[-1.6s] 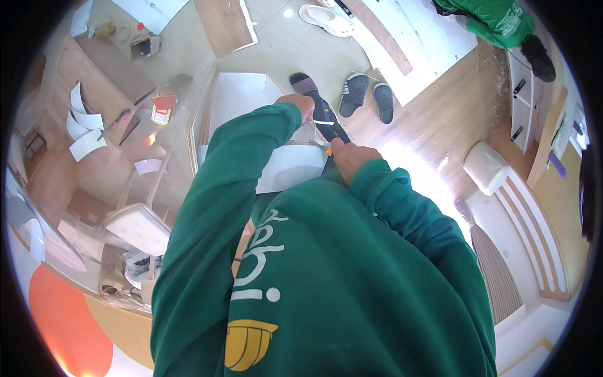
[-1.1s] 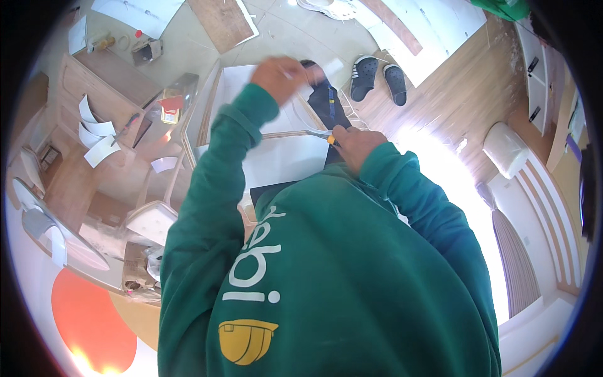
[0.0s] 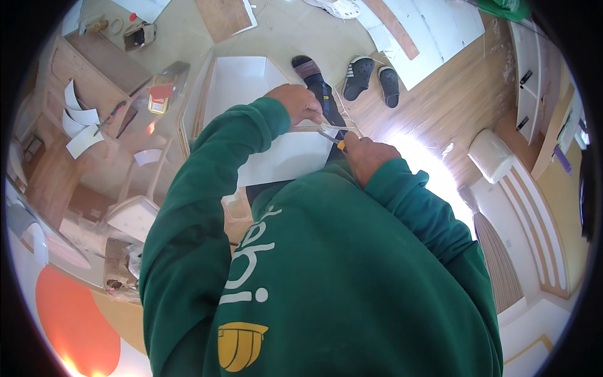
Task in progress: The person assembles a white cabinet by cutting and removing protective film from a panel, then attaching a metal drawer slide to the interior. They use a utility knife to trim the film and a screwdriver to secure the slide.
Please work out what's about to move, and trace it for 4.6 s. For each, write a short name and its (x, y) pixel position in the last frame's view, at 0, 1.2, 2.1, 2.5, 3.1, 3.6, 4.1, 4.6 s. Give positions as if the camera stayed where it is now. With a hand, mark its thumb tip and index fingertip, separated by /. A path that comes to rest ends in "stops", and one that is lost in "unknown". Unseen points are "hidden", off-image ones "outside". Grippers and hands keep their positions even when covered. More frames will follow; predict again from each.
white wooden drawer box: (264, 127) (264, 127) (258, 121) (249, 113) (254, 114) (278, 107) (270, 82) (243, 63)
yellow and black utility knife: (341, 145) (348, 143) (331, 126) (386, 111) (368, 141) (333, 136) (325, 112) (300, 77)
long thin white trim strip: (334, 127) (337, 122) (253, 53) (267, 119) (244, 91) (227, 88) hidden hidden
left hand: (316, 119)/(313, 115) (322, 117)/(319, 114) (263, 75)/(249, 55) (290, 137)/(264, 122) (238, 98)/(239, 112) (228, 93)/(233, 106) (231, 63)/(225, 76) (190, 186)/(182, 173)
right hand: (351, 154)/(357, 148) (362, 151)/(363, 147) (325, 134)/(330, 119) (373, 122)/(378, 110) (351, 143)/(355, 137) (311, 140)/(322, 133) (302, 113)/(318, 111) (269, 90)/(301, 76)

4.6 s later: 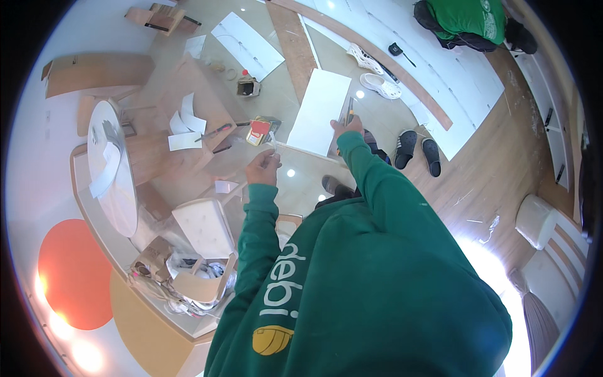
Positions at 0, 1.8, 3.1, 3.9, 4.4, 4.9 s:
white wooden drawer box: (318, 113) (327, 137) (321, 129) stops
yellow and black utility knife: (350, 117) (343, 143) (322, 136) (317, 139) (318, 143) (316, 146)
left hand: (274, 156)/(271, 151) (308, 158)/(310, 146) (332, 114)/(328, 112) stops
right hand: (331, 121)/(351, 119) (336, 138)/(339, 147) (315, 139)/(324, 138) (309, 147)/(319, 146) (310, 151)/(321, 150) (310, 152)/(319, 152)

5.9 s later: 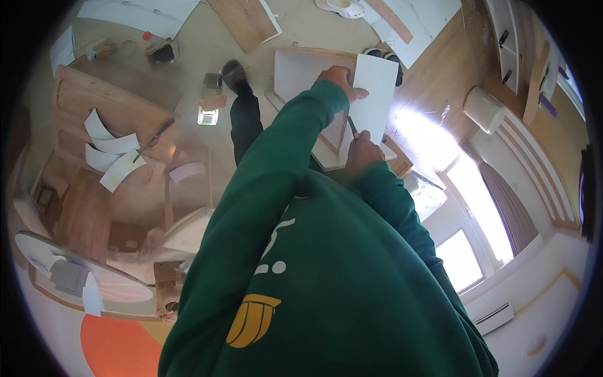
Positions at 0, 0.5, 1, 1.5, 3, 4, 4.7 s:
yellow and black utility knife: (356, 135) (358, 147) (351, 151) (347, 154) (355, 149) (349, 153) (343, 151)
left hand: (366, 100)/(348, 90) (368, 98)/(351, 91) (365, 100)/(349, 91) (363, 99)/(346, 90) (331, 134)/(330, 138) (322, 139)/(321, 143) (320, 140)/(317, 144)
right hand: (352, 148)/(361, 144) (354, 157)/(363, 155) (349, 164)/(356, 161) (346, 164)/(353, 163) (348, 155)/(356, 154) (344, 162)/(353, 158) (341, 162)/(351, 161)

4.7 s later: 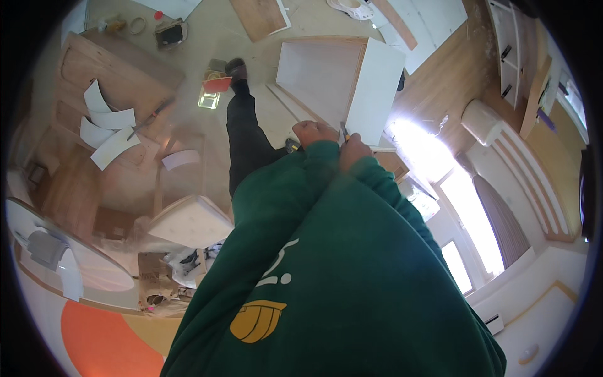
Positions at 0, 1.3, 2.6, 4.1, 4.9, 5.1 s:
yellow and black utility knife: (347, 138) (351, 148) (354, 150) (362, 126) (353, 150) (353, 149)
left hand: (323, 126)/(320, 131) (316, 127)/(323, 135) (311, 132)/(314, 136) (282, 130)/(283, 123) (338, 138)/(331, 138) (338, 137)/(331, 140)
right hand: (344, 148)/(354, 148) (345, 158)/(357, 157) (352, 160)/(361, 155) (349, 133)/(364, 125) (355, 158)/(360, 163) (355, 157)/(363, 162)

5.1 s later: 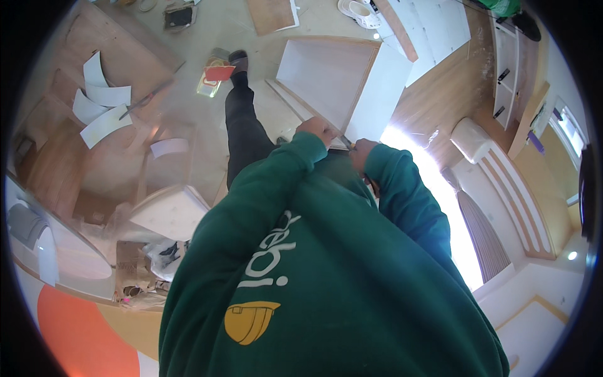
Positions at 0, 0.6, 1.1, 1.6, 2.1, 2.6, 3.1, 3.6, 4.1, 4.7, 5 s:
white wooden drawer box: (341, 90) (341, 90) (337, 88) (333, 87) (335, 87) (334, 87) (342, 70) stops
yellow and black utility knife: (351, 147) (354, 146) (395, 82) (386, 59) (395, 43) (388, 58) (384, 140) (401, 192) (422, 171) (286, 145) (203, 89)
thin white trim strip: hidden (339, 127) (340, 117) (341, 107) (305, 109) (309, 103) (344, 140) (382, 201) hidden hidden hidden
left hand: (336, 134)/(329, 136) (326, 118)/(327, 119) (288, 113)/(281, 95) (344, 107)/(339, 107) (309, 108)/(306, 107) (305, 97)/(291, 73) (325, 141)/(317, 130) (384, 206)/(380, 184) (280, 145)/(274, 140) (254, 166)/(248, 167) (263, 166)/(244, 163)
right hand: (352, 155)/(359, 161) (355, 155)/(363, 163) (376, 84)/(394, 87) (367, 65)/(383, 63) (378, 44)/(390, 46) (369, 63)/(385, 58) (363, 152)/(366, 137) (391, 204)/(391, 198) (416, 162)/(418, 161) (283, 140)/(280, 123) (199, 88)/(201, 80)

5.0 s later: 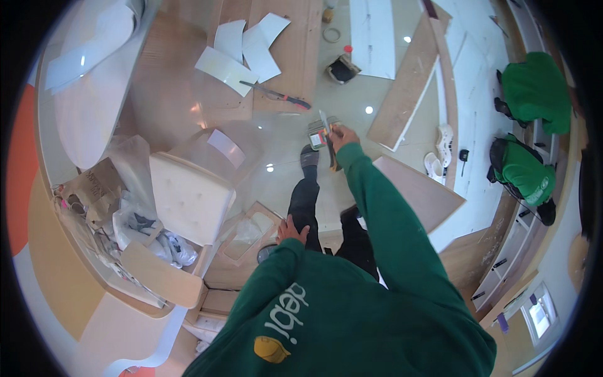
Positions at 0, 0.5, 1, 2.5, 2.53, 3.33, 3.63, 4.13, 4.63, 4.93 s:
white wooden drawer box: (419, 200) (419, 200) (419, 200) (412, 214) (412, 214) (411, 210) (411, 207) stops
yellow and black utility knife: (330, 137) (276, 73) (276, 73) hidden hidden hidden hidden hidden hidden hidden
metal file with red and black handle: (276, 94) (268, 94) (298, 157) (417, 260) (414, 255) (415, 248) (419, 257) (420, 242) (425, 223) (426, 225)
left hand: (307, 232)/(291, 218) (312, 234)/(288, 220) (318, 227)/(299, 212) (382, 232)/(383, 217) (383, 233)/(382, 218) (387, 232)/(377, 220) (385, 233)/(377, 220) (390, 231)/(382, 219) (396, 226)/(384, 218) (398, 225)/(383, 218)
right hand: (329, 133)/(332, 129) (284, 100)/(281, 91) (300, 189)/(301, 185) (426, 282)/(422, 261) (426, 274)/(422, 254) (431, 263)/(424, 249) (433, 271)/(425, 258) (434, 255)/(428, 242) (434, 239)/(429, 227) (437, 242)/(431, 229)

